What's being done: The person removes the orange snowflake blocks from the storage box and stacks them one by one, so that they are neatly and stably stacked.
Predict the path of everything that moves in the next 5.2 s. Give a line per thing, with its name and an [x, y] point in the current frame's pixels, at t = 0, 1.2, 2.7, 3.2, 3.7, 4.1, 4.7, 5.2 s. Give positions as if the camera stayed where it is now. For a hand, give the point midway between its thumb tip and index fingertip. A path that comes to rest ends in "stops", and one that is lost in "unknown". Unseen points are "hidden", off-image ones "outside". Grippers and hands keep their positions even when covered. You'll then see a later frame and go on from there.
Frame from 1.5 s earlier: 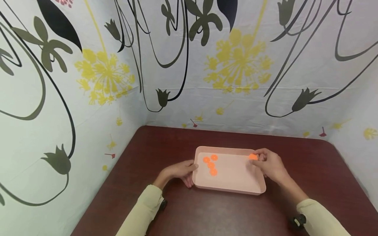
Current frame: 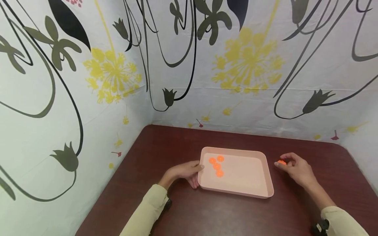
orange snowflake block: [220, 158] [220, 158] [220, 158] [221, 159] [223, 158] [233, 157] [265, 157] [283, 160]
right hand: [281, 160] [229, 157] [223, 159] [223, 159] [225, 160] [235, 158] [268, 159] [286, 162]

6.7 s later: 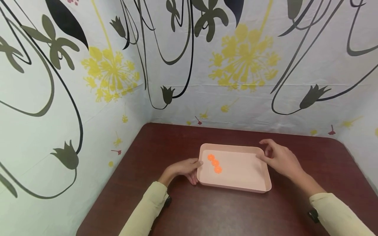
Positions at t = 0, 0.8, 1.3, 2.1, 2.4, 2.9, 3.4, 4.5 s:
orange snowflake block: [218, 170] [218, 170] [218, 170] [218, 170] [220, 169] [236, 160] [266, 151] [280, 158]
right hand: [262, 150] [225, 168] [223, 171] [222, 171] [224, 171] [239, 162] [270, 154] [285, 160]

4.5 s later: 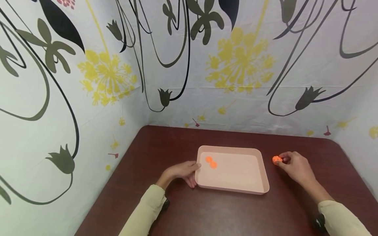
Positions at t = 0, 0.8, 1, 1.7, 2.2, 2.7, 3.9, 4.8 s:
orange snowflake block: [213, 165] [213, 165] [213, 165] [213, 165] [213, 165] [212, 165] [226, 166] [278, 158]
right hand: [282, 161] [276, 154] [263, 153] [220, 166] [218, 166] [217, 166] [231, 168] [283, 161]

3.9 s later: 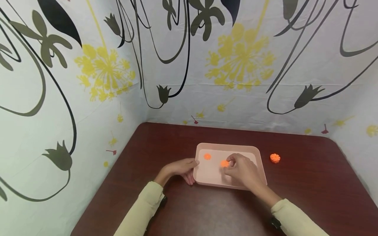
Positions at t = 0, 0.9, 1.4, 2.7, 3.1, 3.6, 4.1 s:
orange snowflake block: [225, 164] [276, 156] stops
right hand: [230, 166] [281, 159] [282, 160] [236, 149] [223, 151] [212, 154] [212, 157]

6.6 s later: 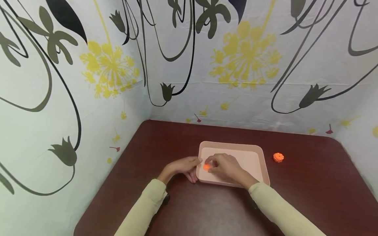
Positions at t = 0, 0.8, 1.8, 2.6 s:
orange snowflake block: [207, 167] [212, 162] [245, 154] [282, 154]
right hand: [211, 167] [217, 164] [247, 156] [287, 155]

